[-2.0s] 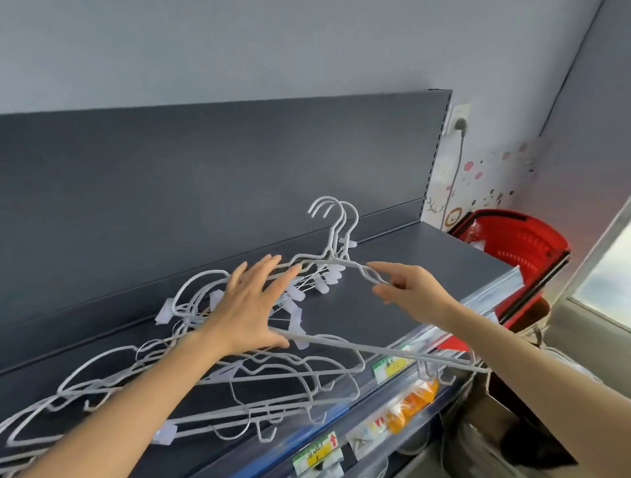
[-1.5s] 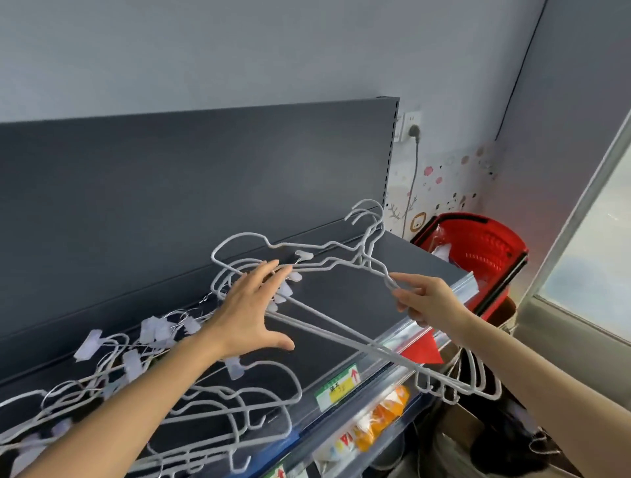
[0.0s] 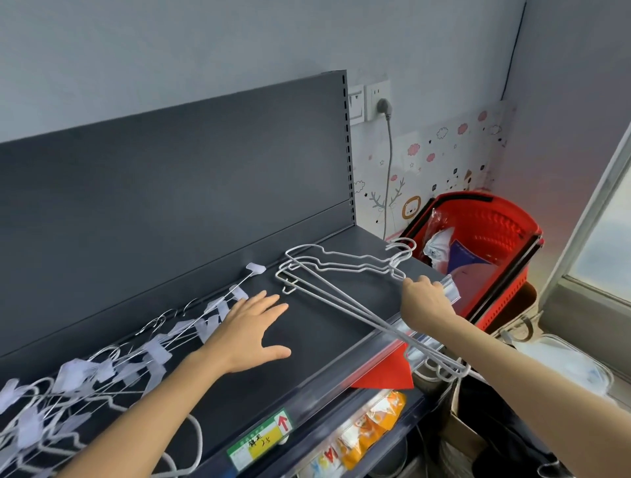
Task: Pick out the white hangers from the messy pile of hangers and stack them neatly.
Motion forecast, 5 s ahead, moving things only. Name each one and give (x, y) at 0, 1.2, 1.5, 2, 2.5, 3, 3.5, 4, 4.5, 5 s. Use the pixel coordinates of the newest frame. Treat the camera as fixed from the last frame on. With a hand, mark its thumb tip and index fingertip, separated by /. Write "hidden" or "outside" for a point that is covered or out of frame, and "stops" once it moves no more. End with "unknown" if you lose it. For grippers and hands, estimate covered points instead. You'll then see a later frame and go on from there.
bunch of white hangers: (360, 296) (217, 329) stops
bunch of white hangers: (89, 439) (89, 439) (89, 439) (89, 439) (89, 439) (89, 439) (91, 457) (79, 469) outside outside
pile of clip hangers: (148, 355) (148, 355) (148, 355) (148, 355) (148, 355) (148, 355) (153, 347) (151, 346) (134, 355) (170, 342)
wire hanger with clips: hidden hidden outside outside (77, 430) outside stops
left hand: (291, 346)/(287, 296) outside outside outside outside outside outside outside outside outside
right hand: (416, 302)/(411, 294) outside/(76, 449) (68, 470)/(76, 453) (143, 397)/(133, 406) (200, 345)/(194, 350) (65, 453)/(94, 447) (170, 356)/(163, 360) (135, 374)/(144, 365) (84, 417)/(94, 392) (158, 367)/(127, 352)

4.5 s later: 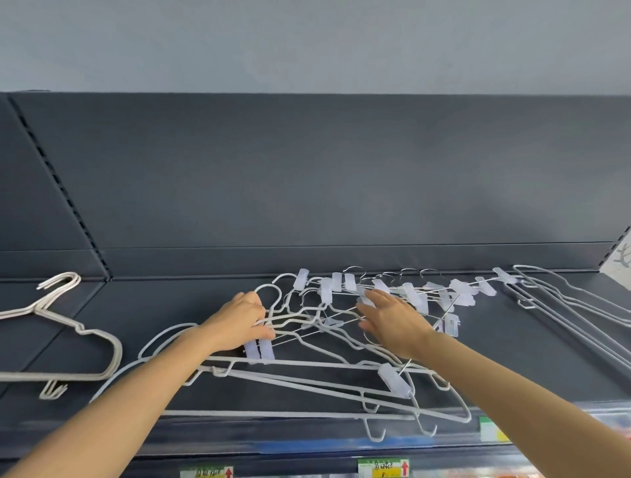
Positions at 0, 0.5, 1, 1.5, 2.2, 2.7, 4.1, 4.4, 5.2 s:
bunch of white hangers: (286, 360) (266, 359) (260, 359) (245, 351) (207, 301) (181, 276) (182, 263) (196, 247) (321, 274)
pile of clip hangers: (404, 294) (424, 297) (433, 299) stops
left hand: (275, 331)/(253, 329) (243, 331)/(224, 335) (231, 338)/(220, 329) (230, 325)/(227, 311) (178, 272)/(193, 241) (138, 262)/(153, 251) (154, 256)/(150, 252) (168, 244)/(168, 238) (300, 270)/(304, 260)
right hand: (360, 320)/(359, 305) (409, 312)/(382, 287) (346, 330)/(344, 314) (335, 329)/(340, 300) (357, 271)/(366, 298) (357, 253)/(356, 270) (326, 294)/(319, 304) (321, 315)/(328, 323) (426, 277)/(450, 235)

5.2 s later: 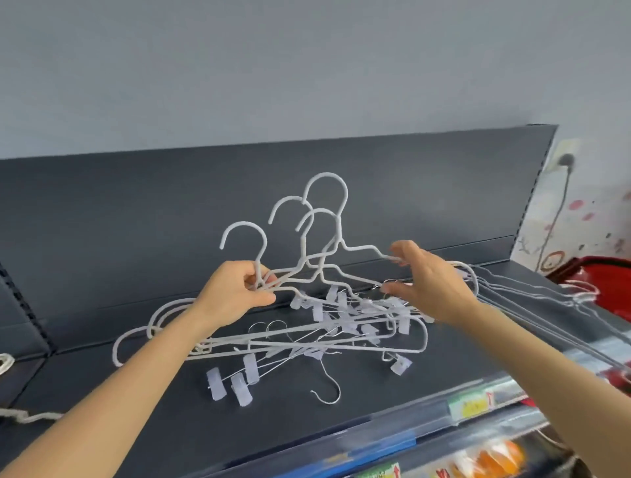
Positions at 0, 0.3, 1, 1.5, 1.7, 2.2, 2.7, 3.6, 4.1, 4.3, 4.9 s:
bunch of white hangers: (547, 310) (547, 310) (547, 310) (547, 310) (547, 310) (547, 310) outside outside (536, 249) (464, 266) (162, 396)
bunch of white hangers: (291, 301) (360, 285) (523, 265) (576, 283) (585, 297) (560, 315) (554, 316) hidden hidden hidden hidden
left hand: (272, 299)/(274, 290) (334, 270)/(343, 256) (486, 241)/(494, 235) (535, 245)/(542, 247) (541, 263)/(549, 265) (534, 293)/(532, 282) (514, 293)/(524, 285) (554, 248)/(532, 231) (475, 239)/(434, 238) (421, 247)/(379, 257) (89, 403)/(70, 348)
right hand: (380, 286)/(392, 247) (444, 277)/(458, 255) (595, 261)/(597, 247) outside outside outside (621, 339)/(627, 341) (625, 291)/outside (523, 267)/(536, 265) (475, 270)/(483, 264) (216, 377)/(241, 344)

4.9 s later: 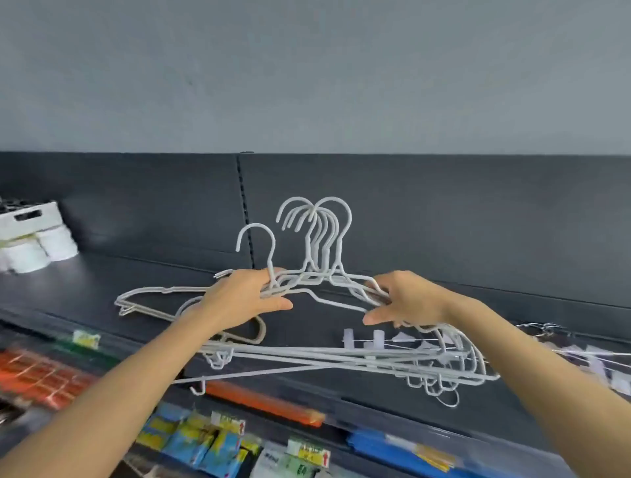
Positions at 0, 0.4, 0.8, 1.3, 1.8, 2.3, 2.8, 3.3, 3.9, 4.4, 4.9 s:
bunch of white hangers: (325, 320) (212, 306) (163, 257) (126, 238) (118, 242) (122, 247) (124, 249) (128, 251) (129, 249) (130, 250) (125, 246)
left hand: (293, 300)/(287, 268) (179, 295)/(180, 265) (135, 247)/(136, 218) (108, 232)/(111, 215) (101, 237)/(108, 226) (112, 254)/(132, 223) (125, 244)/(126, 236) (98, 246)/(114, 239) (114, 254)/(121, 229) (109, 255)/(114, 245) (94, 244)/(100, 241)
right hand: (365, 320)/(388, 306) (245, 299)/(269, 285) (191, 251)/(211, 242) (147, 236)/(147, 217) (134, 244)/(144, 229) (129, 254)/(146, 225) (137, 246)/(145, 229) (157, 251)/(153, 238) (140, 256)/(148, 228) (146, 263)/(164, 252) (137, 256)/(166, 246)

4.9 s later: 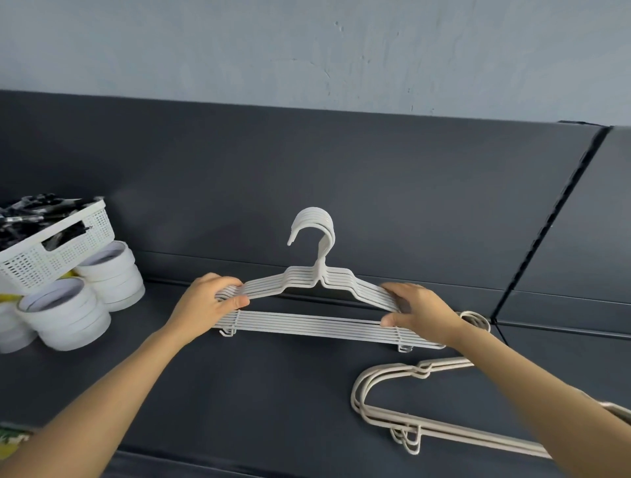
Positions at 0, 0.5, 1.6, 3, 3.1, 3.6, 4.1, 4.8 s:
bunch of white hangers: (320, 299) (325, 289) (339, 276) (338, 283) stops
bunch of beige hangers: (473, 399) (473, 399) (473, 399) (473, 399) (473, 399) (501, 403) (531, 411) (428, 334)
left hand: (253, 298)/(246, 286) (254, 287)/(253, 278) (273, 274)/(267, 268) (395, 342)/(397, 303) (414, 360)/(413, 326) (414, 381)/(416, 369) (441, 380)/(438, 374) (350, 318)/(356, 318)
right hand: (372, 323)/(378, 288) (404, 307)/(401, 297) (397, 284)/(398, 271) (450, 314)/(456, 284) (481, 333)/(480, 313) (539, 386)/(555, 399) (572, 387)/(577, 395) (464, 318)/(452, 318)

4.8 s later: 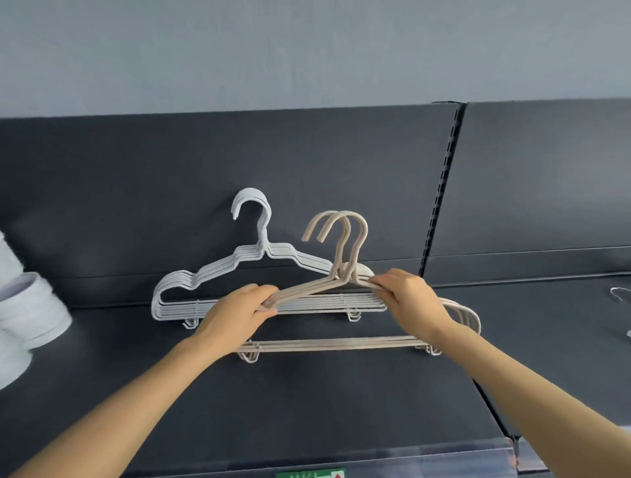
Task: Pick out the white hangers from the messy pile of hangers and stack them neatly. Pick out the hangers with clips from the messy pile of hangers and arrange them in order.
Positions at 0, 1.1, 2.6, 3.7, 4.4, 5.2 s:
bunch of beige hangers: (345, 307) (291, 307) (265, 296) (248, 286) (248, 286) hidden
left hand: (275, 306)/(280, 305) (232, 296)/(237, 266) (229, 296)/(218, 249) (420, 371)/(440, 327) outside outside
right hand: (375, 287)/(367, 289) (324, 290)/(320, 281) (297, 283)/(299, 250) (506, 359)/(509, 329) outside outside

